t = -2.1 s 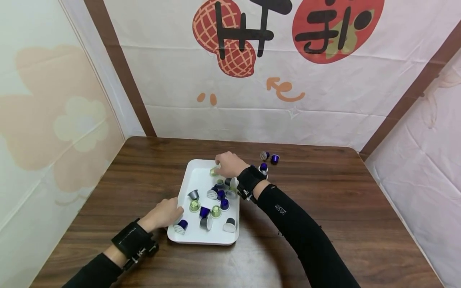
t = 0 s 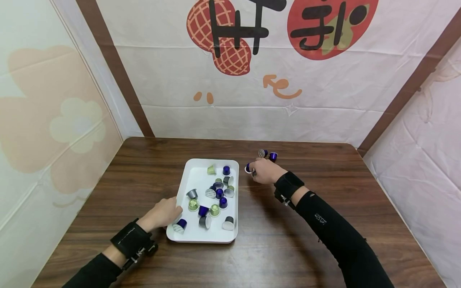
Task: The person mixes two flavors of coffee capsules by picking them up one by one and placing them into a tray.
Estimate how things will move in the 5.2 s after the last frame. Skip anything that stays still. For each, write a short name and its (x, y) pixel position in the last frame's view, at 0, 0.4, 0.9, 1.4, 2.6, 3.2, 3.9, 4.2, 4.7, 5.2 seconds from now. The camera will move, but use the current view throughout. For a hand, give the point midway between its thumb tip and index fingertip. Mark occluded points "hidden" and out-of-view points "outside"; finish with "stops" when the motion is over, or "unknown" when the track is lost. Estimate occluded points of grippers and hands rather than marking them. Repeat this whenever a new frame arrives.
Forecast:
grey coffee capsule: (254, 173) (240, 170) (217, 172) (200, 183) stops
blue coffee capsule: (248, 169) (248, 169) (248, 169) (248, 169) hidden hidden hidden (243, 167) (222, 166) (211, 171)
right hand: (243, 174) (229, 170) (207, 172) (195, 177) (235, 165) (235, 170) (237, 172) (233, 169) (214, 168) (200, 173)

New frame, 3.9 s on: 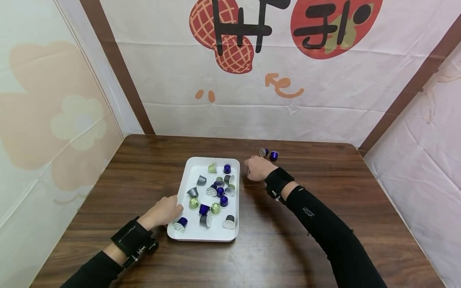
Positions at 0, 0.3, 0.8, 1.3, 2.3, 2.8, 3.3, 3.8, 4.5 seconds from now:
blue coffee capsule: hidden (245, 166) (224, 165) (213, 170) (210, 176) stops
right hand: (238, 171) (235, 167) (215, 167) (202, 171) (229, 164) (247, 164) (249, 168) (251, 171) (247, 170)

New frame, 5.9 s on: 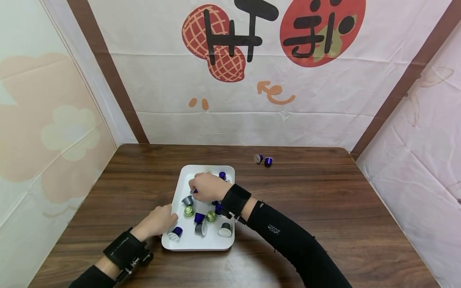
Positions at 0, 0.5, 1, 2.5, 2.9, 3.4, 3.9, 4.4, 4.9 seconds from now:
blue coffee capsule: (194, 191) (213, 207) stops
blue coffee capsule: (268, 162) (268, 162) (268, 162) (267, 164) (267, 169) (259, 175) (243, 186) (230, 199) (225, 205)
right hand: (185, 194) (187, 193) (221, 173) (257, 163) (257, 167) (248, 175) (232, 187) (219, 201) (215, 207)

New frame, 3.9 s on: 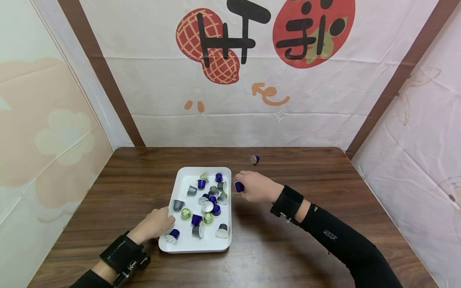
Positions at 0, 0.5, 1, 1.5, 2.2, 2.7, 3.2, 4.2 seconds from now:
blue coffee capsule: (239, 186) (226, 200) (222, 206) (219, 221) stops
blue coffee capsule: (254, 159) (254, 159) (254, 159) (254, 159) (255, 159) (255, 159) (251, 161) (241, 166)
right hand: (228, 188) (215, 202) (211, 209) (213, 201) (240, 163) (246, 156) (242, 163) (229, 166)

